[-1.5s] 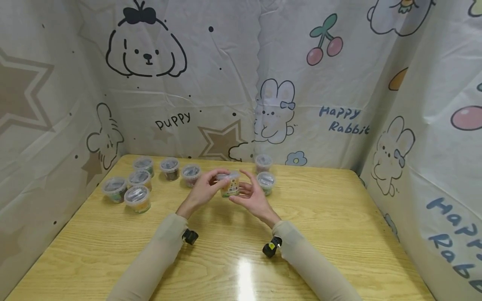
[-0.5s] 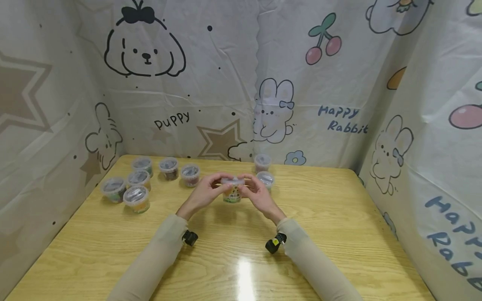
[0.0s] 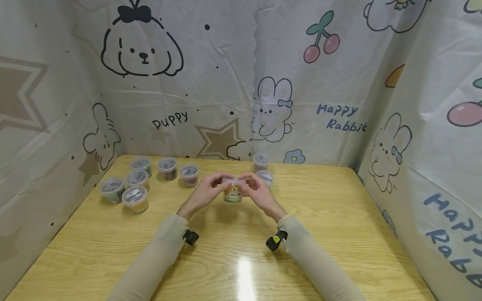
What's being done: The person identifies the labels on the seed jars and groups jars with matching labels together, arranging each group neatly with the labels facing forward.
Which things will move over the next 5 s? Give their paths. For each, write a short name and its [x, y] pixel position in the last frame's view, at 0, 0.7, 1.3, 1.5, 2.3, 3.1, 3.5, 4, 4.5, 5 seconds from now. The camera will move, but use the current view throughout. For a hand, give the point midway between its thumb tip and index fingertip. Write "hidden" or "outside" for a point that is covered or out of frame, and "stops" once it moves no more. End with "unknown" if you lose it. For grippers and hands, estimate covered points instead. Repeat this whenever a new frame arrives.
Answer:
seed jar with orange-yellow label: [233, 190] [235, 193] [255, 190] [258, 193] [261, 202] [263, 203] stops
left hand: [232, 179] [235, 182] [229, 183] [226, 183] [214, 186] [209, 188] [196, 180] [188, 173] [195, 173] [196, 174]
right hand: [239, 181] [241, 186] [259, 191] [261, 194] [268, 203] [269, 204] [267, 187] [257, 184] [240, 193] [230, 196]

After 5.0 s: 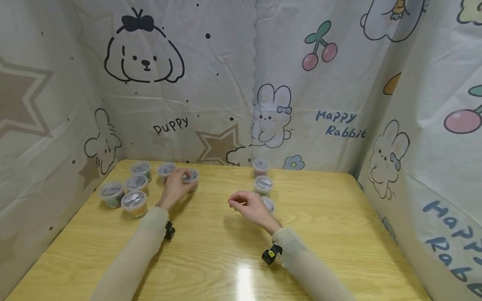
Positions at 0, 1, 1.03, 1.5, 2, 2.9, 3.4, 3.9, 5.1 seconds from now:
seed jar with purple label: [191, 179] [195, 182] [197, 183] [212, 183] [222, 182] [226, 186] [228, 187] [229, 186] [236, 184]
left hand: [195, 179] [202, 177] [203, 177] [217, 176] [220, 168] [223, 174] [225, 175] [226, 180] [229, 179]
right hand: [229, 200] [222, 190] [222, 189] [219, 181] [227, 175] [230, 175] [233, 175] [231, 179] [236, 179]

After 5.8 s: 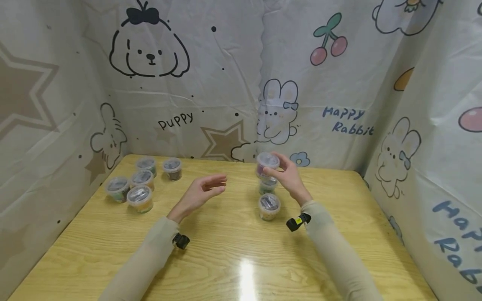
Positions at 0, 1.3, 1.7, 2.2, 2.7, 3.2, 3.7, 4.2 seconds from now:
seed jar with purple label: [267, 165] [292, 168] stops
left hand: [226, 181] [223, 189] [222, 190] [221, 191] [222, 192] [211, 186] [196, 175] [180, 165]
right hand: [267, 161] [290, 162] [289, 162] [289, 163] [290, 162] [283, 165] [267, 168] [248, 179]

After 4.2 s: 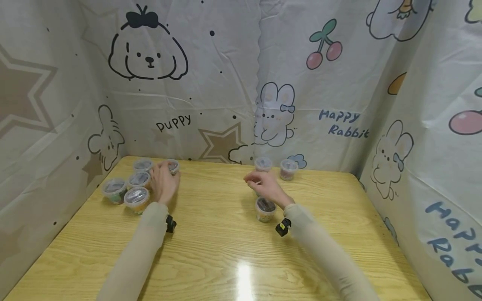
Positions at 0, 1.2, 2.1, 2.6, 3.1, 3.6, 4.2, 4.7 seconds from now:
seed jar with purple label: [172, 168] [171, 169] [224, 187] [232, 184] [232, 183] [235, 182] [231, 184] [232, 184]
left hand: [178, 166] [175, 165] [226, 183] [233, 179] [232, 176] [233, 174] [229, 176] [229, 175]
right hand: [245, 180] [231, 190] [234, 186] [231, 183] [234, 182] stops

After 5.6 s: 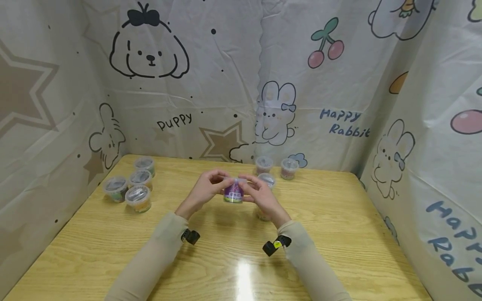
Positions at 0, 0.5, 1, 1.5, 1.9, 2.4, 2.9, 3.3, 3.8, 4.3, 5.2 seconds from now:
seed jar with purple label: [233, 191] [237, 190] [239, 186] [240, 185] [242, 186] [253, 181] [270, 173] [284, 173] [300, 172] [309, 174] [314, 173]
left hand: [233, 179] [233, 183] [234, 184] [234, 182] [236, 182] [234, 182] [229, 186] [225, 190] [224, 193] stops
right hand: [239, 179] [239, 181] [239, 182] [240, 181] [241, 183] [250, 179] [267, 172] [283, 174] [301, 175] [309, 176] [313, 175]

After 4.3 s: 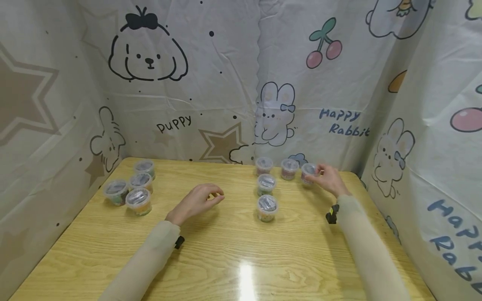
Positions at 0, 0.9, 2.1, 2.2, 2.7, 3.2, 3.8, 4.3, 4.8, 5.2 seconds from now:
left hand: [224, 195] [224, 198] [220, 197] [219, 197] [216, 197] [212, 195] [201, 192] [182, 188] [152, 177] [152, 192]
right hand: [309, 176] [313, 175] [311, 169] [309, 169] [287, 173] [268, 180] [252, 189] [248, 191] stops

